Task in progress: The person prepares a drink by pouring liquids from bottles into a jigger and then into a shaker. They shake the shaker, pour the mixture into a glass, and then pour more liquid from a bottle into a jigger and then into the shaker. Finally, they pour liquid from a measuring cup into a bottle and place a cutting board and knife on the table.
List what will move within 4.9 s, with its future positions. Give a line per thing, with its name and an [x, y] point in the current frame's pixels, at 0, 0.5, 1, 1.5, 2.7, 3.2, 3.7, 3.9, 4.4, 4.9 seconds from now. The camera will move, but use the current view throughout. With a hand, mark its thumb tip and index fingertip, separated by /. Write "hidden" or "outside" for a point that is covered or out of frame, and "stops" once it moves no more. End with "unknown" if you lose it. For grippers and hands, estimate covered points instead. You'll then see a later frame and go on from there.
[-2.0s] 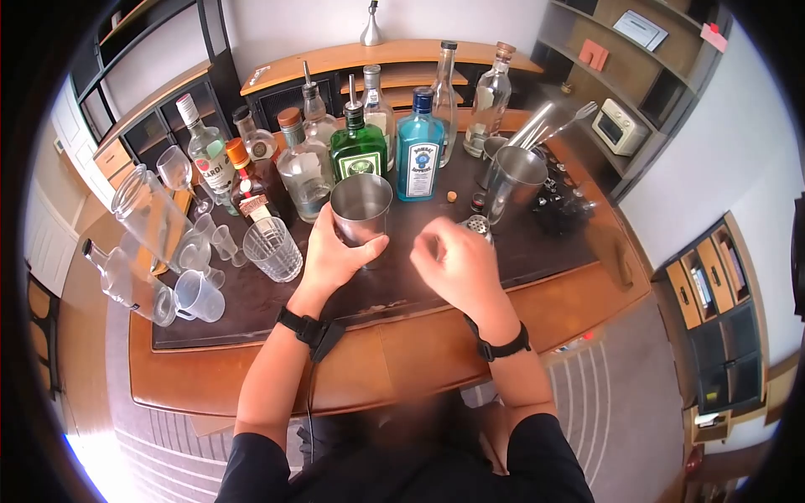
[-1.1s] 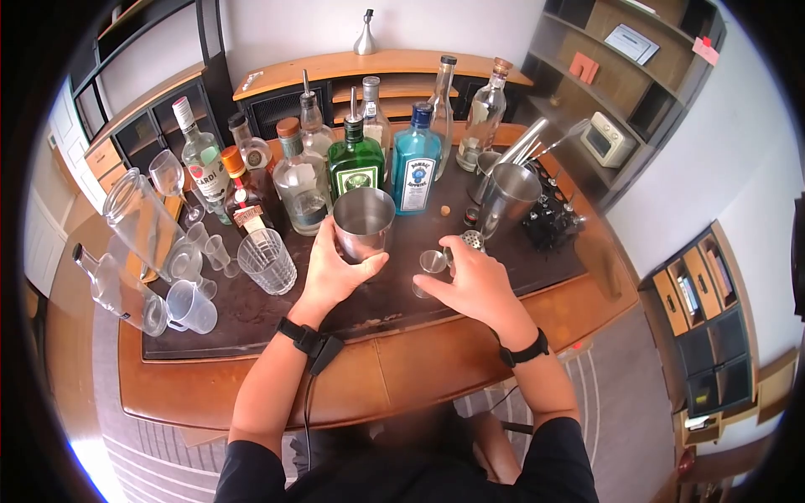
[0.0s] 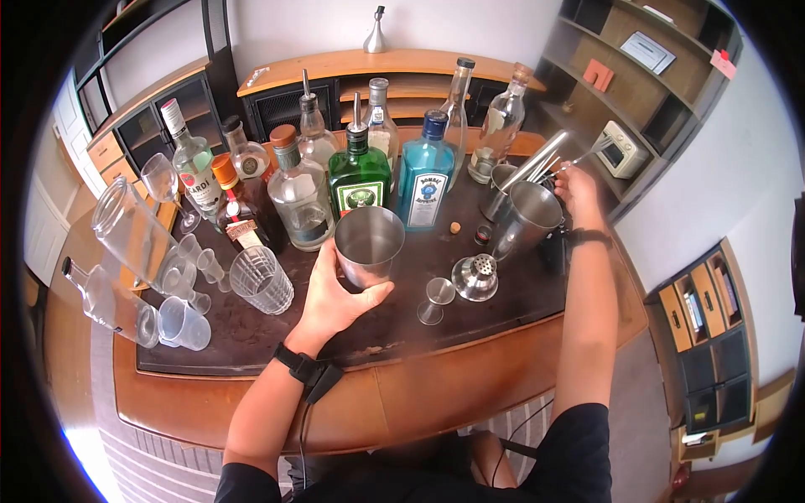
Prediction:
bent metal straw: [553, 171] [546, 172] [563, 178] [572, 175] [584, 147] [497, 172] [277, 265] [196, 258] [225, 244] [256, 277]
left hand: [389, 287]/[356, 236] [391, 286]/[356, 235] [390, 286]/[356, 238] [391, 286]/[358, 238] [390, 287]/[358, 241] [370, 272]/[348, 237] [297, 235]/[343, 229] [224, 211]/[258, 216] [249, 256]/[242, 260] [272, 272]/[268, 265]
right hand: [565, 162]/[559, 164] [550, 156]/[548, 162] [591, 154]/[583, 162] [603, 154]/[596, 161] [634, 139]/[627, 133] [615, 161]/[595, 138] [424, 253]/[411, 227] [364, 276]/[360, 250] [342, 315]/[337, 310] [345, 317]/[342, 314]

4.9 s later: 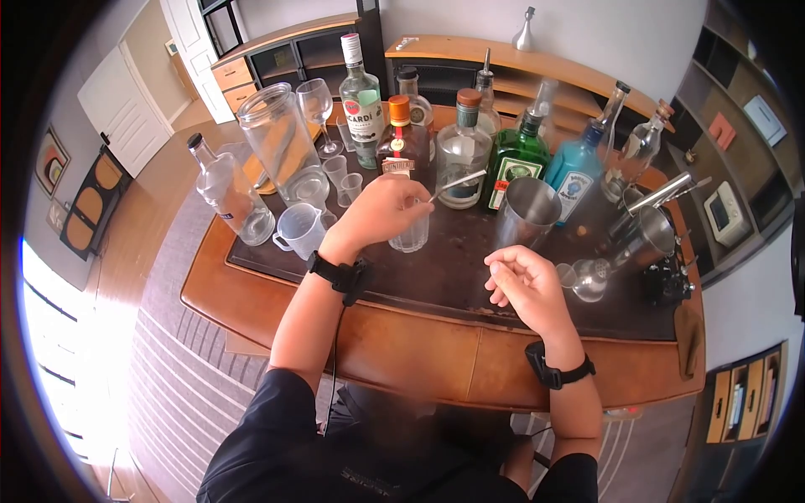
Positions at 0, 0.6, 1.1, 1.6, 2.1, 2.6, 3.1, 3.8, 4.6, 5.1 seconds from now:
bent metal straw: [429, 201] [419, 209] [419, 209] [419, 209] [401, 207] [406, 199] [405, 200] [406, 200] [409, 196] [397, 166]
cut-glass tumbler: [410, 226] [409, 219] [395, 225] [380, 232] stops
left hand: [428, 208]/[424, 202] [417, 215]/[412, 174] [404, 227]/[385, 183] [391, 237]/[372, 192] [403, 212]/[397, 201] [400, 209]/[393, 205] [407, 210]/[398, 198] [410, 206]/[403, 194] [411, 198]/[407, 191] [395, 174]/[393, 168]
right hand: [491, 265]/[486, 263] [500, 263]/[495, 265] [520, 253]/[513, 256] [519, 252]/[513, 255] [522, 253]/[514, 256] [536, 247]/[527, 250] [570, 235]/[561, 237] stops

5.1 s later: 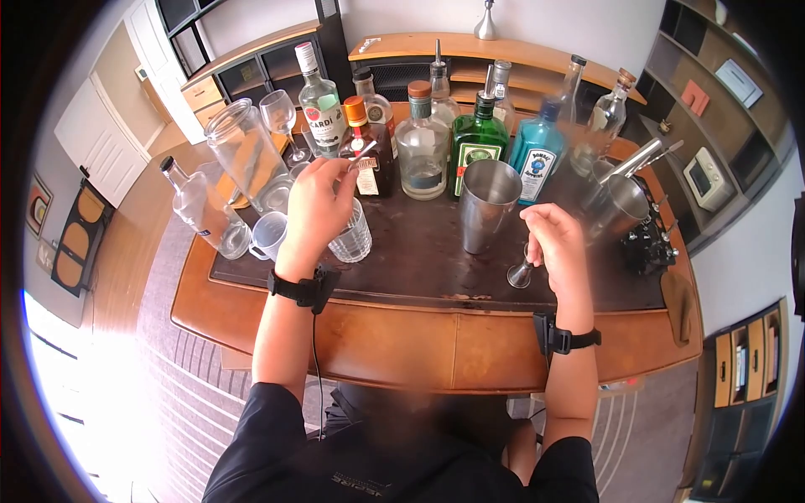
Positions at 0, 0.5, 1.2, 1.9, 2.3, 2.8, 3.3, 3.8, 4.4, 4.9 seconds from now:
bent metal straw: [351, 163] [406, 207] [615, 248] [678, 202] [656, 172] [631, 170] [643, 172] stops
left hand: [353, 172]/[350, 167] [398, 182]/[396, 184] [488, 271]/[491, 217] [464, 247]/[467, 224] [460, 247]/[463, 224] [456, 251]/[459, 229] [457, 253]/[460, 232] [458, 252]/[462, 232] [467, 235]/[445, 187] [484, 236]/[460, 187]
right hand: [528, 214]/[520, 216] [511, 227]/[512, 209] [612, 244]/[609, 235] [701, 201]/[698, 201] [678, 167]/[673, 169] [631, 161]/[629, 171] [639, 177]/[637, 183] [669, 204]/[667, 204] [636, 243]/[635, 245] [605, 252]/[616, 242]

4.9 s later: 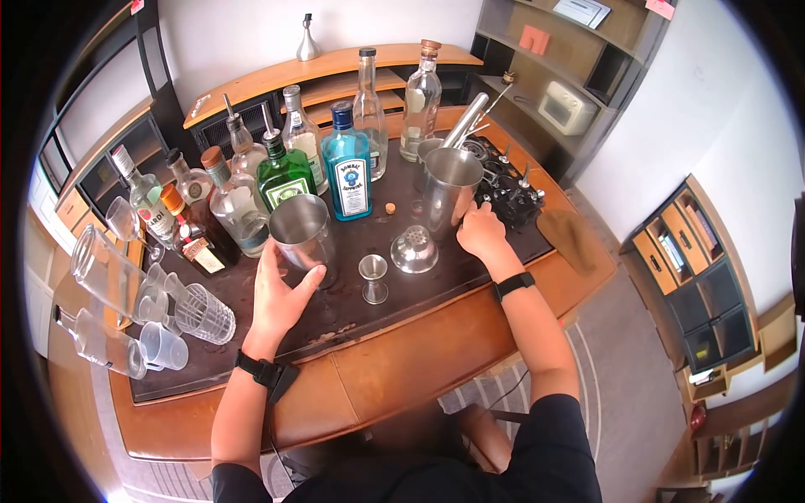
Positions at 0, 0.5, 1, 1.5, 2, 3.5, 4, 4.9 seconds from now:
steel shaker tin: [303, 235] [305, 236] [305, 236] [305, 232] [304, 235] [314, 243] stops
steel jigger: [374, 278] [374, 278] [374, 278] [374, 278] [374, 278] [289, 311] [279, 313] [271, 320]
left hand: [318, 272]/[281, 234] [319, 272]/[283, 233] [319, 273]/[280, 234] [320, 271]/[298, 250] [329, 273]/[290, 233] [215, 310]/[182, 281] [214, 310]/[185, 276] [242, 288]/[223, 268]
right hand: [462, 226]/[471, 211] [466, 219]/[474, 207] [477, 197]/[482, 202] [479, 201]/[485, 202] [353, 240]/[362, 243] [278, 318]/[291, 302] [270, 321]/[276, 284] [291, 272]/[331, 184]

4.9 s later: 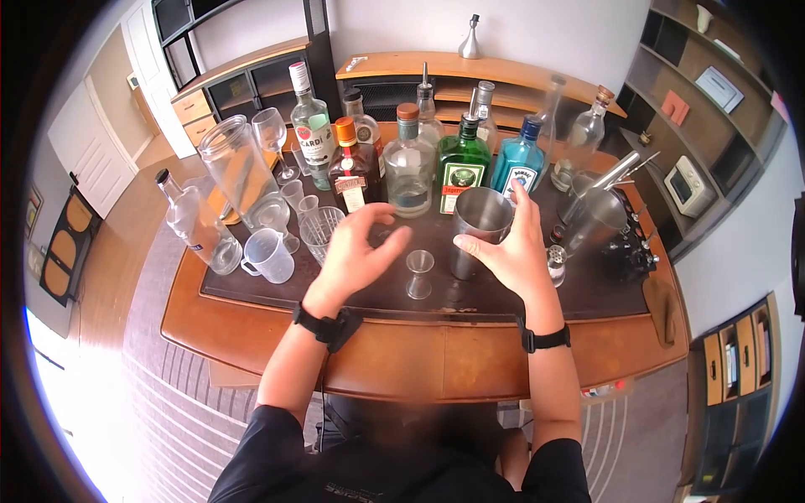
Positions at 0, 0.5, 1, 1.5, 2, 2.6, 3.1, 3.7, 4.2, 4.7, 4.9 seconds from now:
steel shaker tin: [479, 229] [501, 226] [499, 228] [491, 228] stops
clear bottle with silver neck: [483, 121] [483, 121] [483, 121] [483, 121] [483, 121] [475, 120] [489, 103] [555, 49] [520, 115] [378, 214] [373, 221]
left hand: [407, 235]/[390, 211] [430, 283]/[418, 259] [420, 280]/[406, 263] [417, 285]/[399, 270] [416, 283]/[397, 275] [413, 280]/[397, 272] [414, 281]/[395, 275] [419, 284]/[404, 278] [399, 274]/[396, 228] [394, 287]/[357, 192] [396, 282]/[359, 198]
right hand: [459, 240]/[518, 182] [493, 226]/[529, 184] [491, 235]/[531, 187] [520, 111]/[534, 102] [492, 96]/[511, 98] [466, 95]/[483, 105] [489, 56]/[503, 72] outside outside [338, 142]/[361, 142] [330, 160]/[352, 157]

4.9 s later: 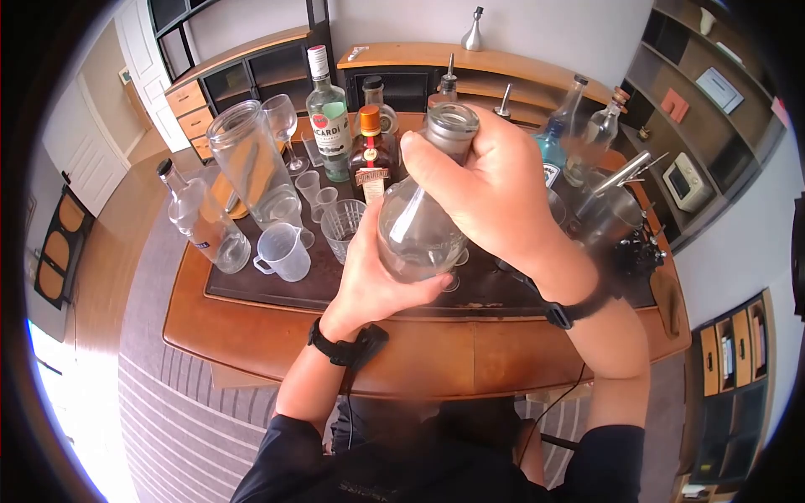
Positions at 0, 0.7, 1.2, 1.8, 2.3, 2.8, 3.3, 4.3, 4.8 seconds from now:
steel jigger: [454, 273] [454, 273] [451, 265] [478, 278] stops
clear bottle with silver neck: [421, 216] [420, 211] [411, 226] [406, 261] [400, 259] [401, 251] [403, 250] [403, 250] [415, 259]
left hand: [446, 281]/[400, 191] [436, 279]/[399, 194] [404, 266]/[374, 192] [382, 284]/[392, 228] [367, 279]/[395, 226] [364, 274]/[403, 216] [363, 273]/[407, 215] [365, 273]/[405, 214] [391, 289]/[395, 226]
right hand: [402, 149]/[418, 147] [474, 229]/[469, 189] [441, 271]/[442, 259] [471, 283]/[471, 278] stops

